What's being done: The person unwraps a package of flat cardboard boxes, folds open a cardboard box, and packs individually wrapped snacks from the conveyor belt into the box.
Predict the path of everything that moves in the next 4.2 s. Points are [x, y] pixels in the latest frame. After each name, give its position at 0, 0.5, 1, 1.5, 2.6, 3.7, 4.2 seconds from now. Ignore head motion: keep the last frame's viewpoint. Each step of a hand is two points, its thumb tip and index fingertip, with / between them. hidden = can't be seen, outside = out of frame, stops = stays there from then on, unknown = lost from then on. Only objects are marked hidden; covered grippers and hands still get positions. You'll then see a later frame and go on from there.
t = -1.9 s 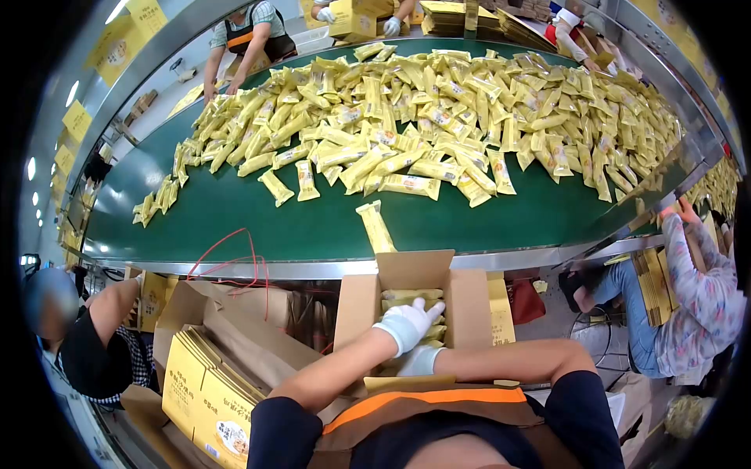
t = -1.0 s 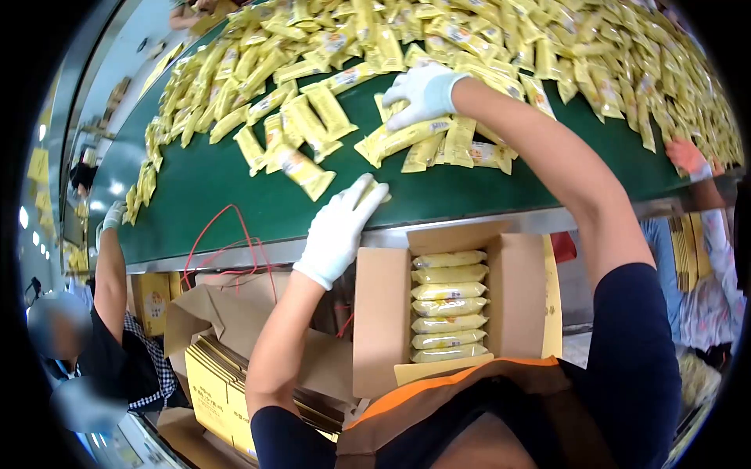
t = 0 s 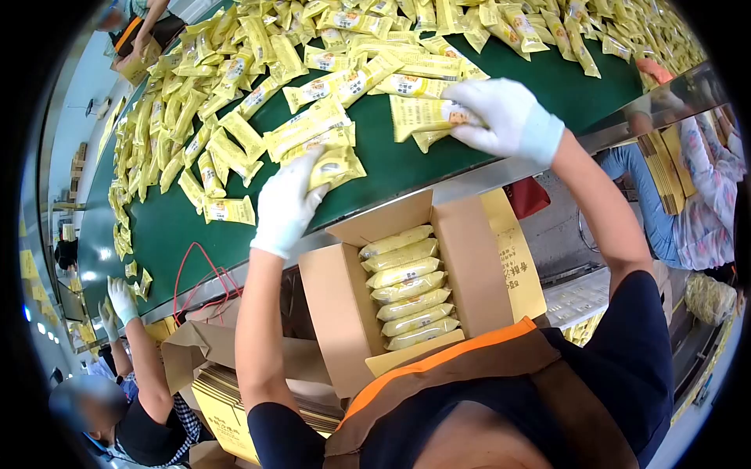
bunch of yellow snack packets: [332, 168] [335, 179] [328, 154] [337, 158] [299, 138] [339, 169] [331, 162]
bunch of yellow snack packets: [428, 117] [461, 125] [399, 106] [448, 124] [437, 131] [444, 98] [447, 109]
left hand: [328, 188]/[321, 147] [334, 205]/[328, 164] [329, 186]/[317, 138] [337, 195]/[325, 134] [323, 162]/[286, 109] [350, 211]/[315, 133] [339, 193]/[297, 132]
right hand: [460, 129]/[452, 100] [472, 154]/[470, 112] [392, 125]/[407, 96] [466, 151]/[448, 103] [471, 166]/[450, 111] [456, 135]/[458, 59] [462, 128]/[449, 73]

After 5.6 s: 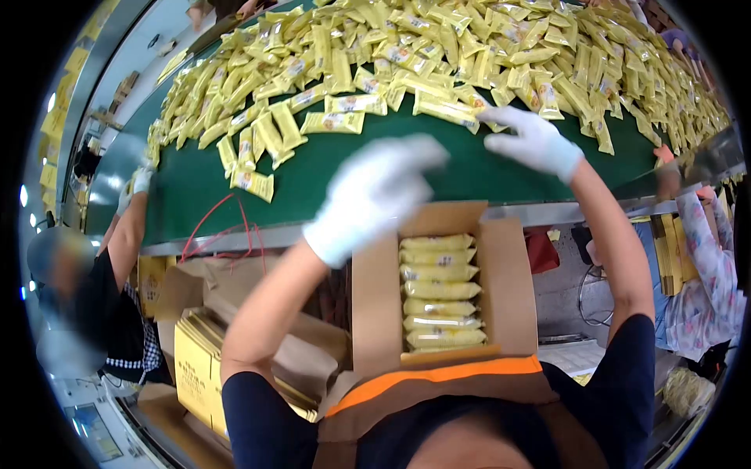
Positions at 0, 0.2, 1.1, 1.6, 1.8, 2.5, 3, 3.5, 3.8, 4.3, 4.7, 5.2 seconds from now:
yellow cardboard box: [441, 288] [441, 288] [441, 288] [441, 288] [441, 288] [439, 299] [438, 337] hidden hidden hidden hidden hidden
yellow cardboard box: [515, 292] [515, 292] [515, 292] [515, 292] [515, 292] [515, 292] [515, 292] [515, 292] [515, 292] [515, 292] [456, 292] [452, 290]
bunch of yellow snack packets: [333, 122] [355, 104] [395, 159] [386, 172] [358, 173] [436, 319] [426, 335] hidden hidden hidden hidden hidden
bunch of yellow snack packets: [448, 108] [448, 105] [486, 118] [509, 153] [498, 227] [478, 341] [478, 341] hidden hidden hidden hidden hidden
left hand: [414, 200]/[428, 152] [365, 122]/[344, 94] [368, 171]/[377, 149] [366, 188]/[367, 164] [355, 177]/[360, 161] [441, 284]/[446, 241] [350, 179]/[358, 160] [460, 193]/[466, 174] [458, 185]/[466, 167] [461, 182]/[468, 165] [424, 263]/[425, 240] [409, 275]/[388, 257]
right hand: [486, 147]/[477, 117] [435, 100]/[443, 74] [476, 113]/[488, 119] [508, 169]/[513, 140] [510, 247]/[481, 209] [498, 296]/[479, 287] [507, 329]/[508, 321] unknown

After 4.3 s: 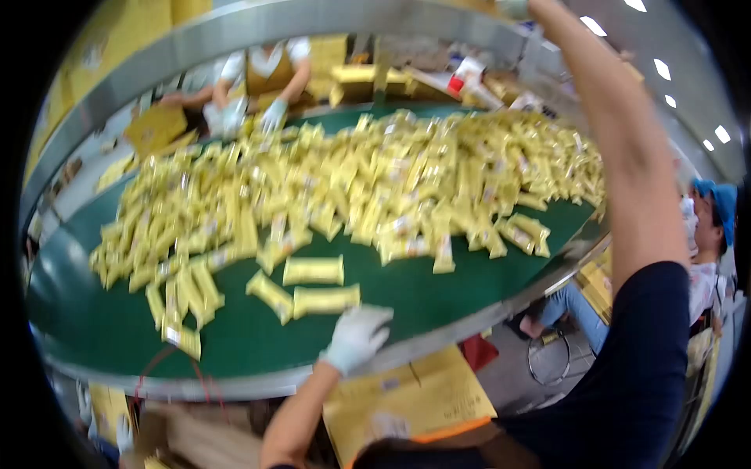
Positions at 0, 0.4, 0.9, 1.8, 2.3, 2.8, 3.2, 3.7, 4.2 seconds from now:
yellow cardboard box: [408, 413] [406, 418] [401, 407] [431, 433] [438, 439] [446, 427] [471, 431] [433, 440] [435, 425]
left hand: [386, 333]/[390, 316] [368, 412]/[364, 391] [357, 422]/[332, 407] [349, 465]/[341, 445] [383, 454]/[373, 429] outside/[461, 440] [475, 467]/[506, 427] [361, 443]/[356, 407] [422, 425]/[417, 396]
right hand: [502, 6]/outside [417, 271]/[391, 254] [470, 378]/[468, 358] [507, 404]/[513, 386] [524, 395]/[526, 389] [474, 435]/[468, 425] [503, 427]/[496, 418] [521, 418]/[487, 398] [455, 466]/[450, 451]

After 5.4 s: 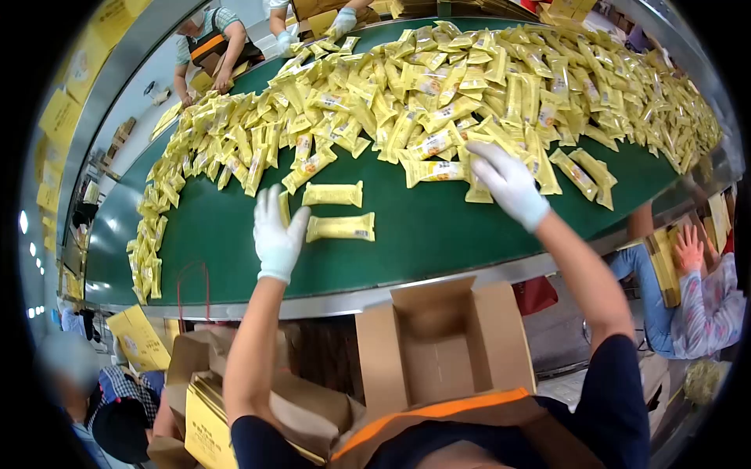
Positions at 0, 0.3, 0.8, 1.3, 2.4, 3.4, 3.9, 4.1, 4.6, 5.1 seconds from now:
bunch of yellow snack packets: [317, 220] [290, 196] [328, 206] [366, 233] [366, 255] [367, 268] [350, 213] [343, 220] [362, 239] [368, 248]
bunch of yellow snack packets: hidden hidden [458, 211] [462, 207] [449, 197] [530, 202] [518, 218] [523, 218] [484, 185] [503, 230]
left hand: [306, 219]/[279, 198] [301, 203]/[278, 191] [338, 222]/[330, 199] [360, 263]/[364, 235] [364, 272]/[351, 241] [368, 293]/[356, 248] [359, 222]/[345, 198] [349, 229]/[337, 214] [372, 267]/[352, 226] [376, 276]/[360, 222]
right hand: [479, 168]/[480, 149] [432, 106]/[449, 96] [443, 183]/[422, 154] [467, 242]/[456, 212] [445, 204]/[457, 194] [529, 210]/[536, 189] [525, 240]/[528, 196] [529, 240]/[528, 201] [498, 208]/[491, 172] [516, 263]/[512, 216]

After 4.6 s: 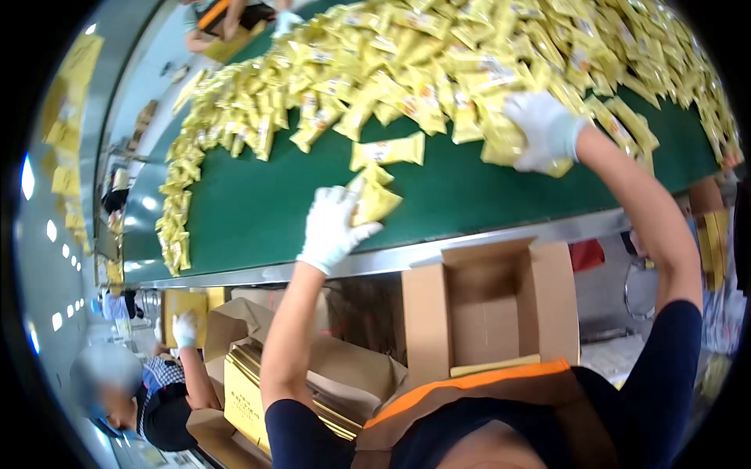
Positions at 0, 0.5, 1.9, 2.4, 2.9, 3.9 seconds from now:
bunch of yellow snack packets: [372, 197] [378, 207] [413, 178] [512, 303] [527, 290] [536, 276]
bunch of yellow snack packets: [510, 135] [531, 187] [507, 179] [482, 347] [508, 361] [542, 329]
left hand: [382, 229]/[360, 184] [387, 238]/[368, 179] [420, 212]/[398, 139] [500, 352]/[519, 255] [516, 314]/[540, 264] [447, 139]/[442, 122]
right hand: [524, 162]/[516, 119] [545, 228]/[541, 172] [531, 209]/[513, 149] [499, 353]/[480, 326] [520, 371]/[507, 359] [498, 131]/[489, 93]

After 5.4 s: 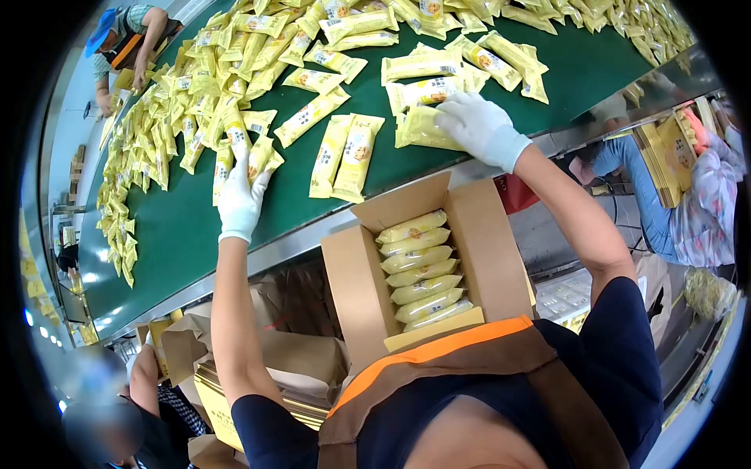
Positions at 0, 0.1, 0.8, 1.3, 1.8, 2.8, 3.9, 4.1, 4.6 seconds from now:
bunch of yellow snack packets: [427, 129] [422, 141] [424, 116] [426, 43] [452, 104] [447, 121] [452, 126] [450, 127] [418, 97]
bunch of yellow snack packets: [261, 159] [264, 158] [271, 171] [261, 164] [279, 155] [251, 148] [231, 159] [226, 164] [279, 161]
left hand: [261, 171]/[241, 146] [263, 170]/[248, 145] [275, 195]/[257, 164] [274, 188]/[246, 148] [289, 185]/[265, 144] [271, 168]/[231, 139] [247, 162]/[206, 148] [239, 162]/[207, 147] [297, 185]/[247, 146]
right hand: [438, 138]/[439, 114] [441, 160]/[433, 127] [443, 146]/[428, 103] [414, 67]/[418, 45] [472, 143]/[462, 84] [468, 155]/[458, 98] [470, 151]/[464, 107] [468, 151]/[462, 107] [441, 141]/[431, 82]

